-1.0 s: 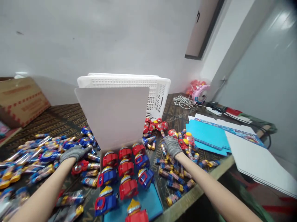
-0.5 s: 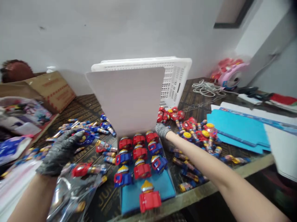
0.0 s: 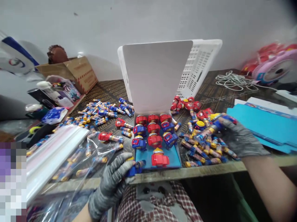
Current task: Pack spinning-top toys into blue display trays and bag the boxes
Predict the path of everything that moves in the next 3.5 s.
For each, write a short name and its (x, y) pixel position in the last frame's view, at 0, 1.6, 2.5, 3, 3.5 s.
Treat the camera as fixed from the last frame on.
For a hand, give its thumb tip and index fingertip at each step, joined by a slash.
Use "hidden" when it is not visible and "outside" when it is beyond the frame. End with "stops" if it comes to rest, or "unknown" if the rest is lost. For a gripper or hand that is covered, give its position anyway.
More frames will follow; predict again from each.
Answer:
blue spinning-top toy: (134, 168) (142, 161) stops
blue spinning-top toy: (220, 124) (182, 163) stops
left hand: (130, 174)/(135, 162) (137, 144)/(135, 140) (137, 143)/(131, 146) (129, 142)/(129, 140) (149, 174)/(146, 138)
right hand: (218, 119)/(217, 117) (182, 141)/(182, 134) (180, 141)/(176, 135) (187, 141)/(186, 137) (165, 171)/(164, 138)

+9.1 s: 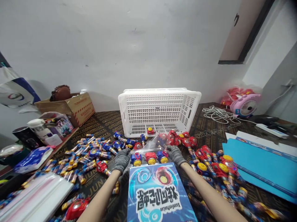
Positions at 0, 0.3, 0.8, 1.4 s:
blue printed display box: (158, 194) (158, 194) (156, 196) (156, 204)
clear plastic bag: (149, 149) (150, 150) (151, 160) (156, 194)
left hand: (129, 152)/(131, 150) (127, 153)/(129, 149) (123, 180)/(127, 174) outside/(124, 220)

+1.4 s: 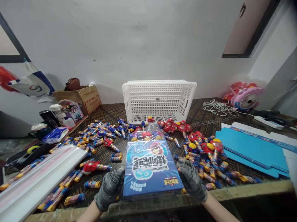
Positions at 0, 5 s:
blue printed display box: (150, 166) (154, 188)
clear plastic bag: (149, 154) (161, 157)
right hand: (182, 172)/(177, 170) outside

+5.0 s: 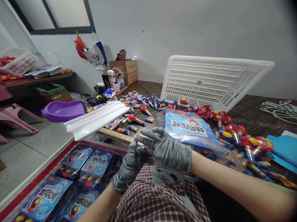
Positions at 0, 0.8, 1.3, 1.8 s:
blue printed display box: (190, 131) (190, 131) (190, 131) (190, 138)
clear plastic bag: (188, 133) (172, 147) (169, 154) (169, 146)
thin adhesive backing strip: (142, 143) (280, 181) hidden hidden
right hand: (144, 153)/(137, 147) (274, 149)/(255, 149) unknown

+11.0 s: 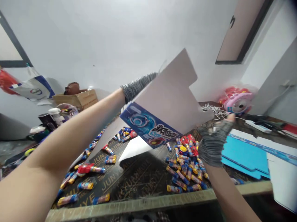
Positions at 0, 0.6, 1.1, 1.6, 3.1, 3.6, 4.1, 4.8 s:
blue and white folding carton: hidden hidden (158, 159) (153, 156) (143, 161) (134, 149) (139, 156) (140, 154)

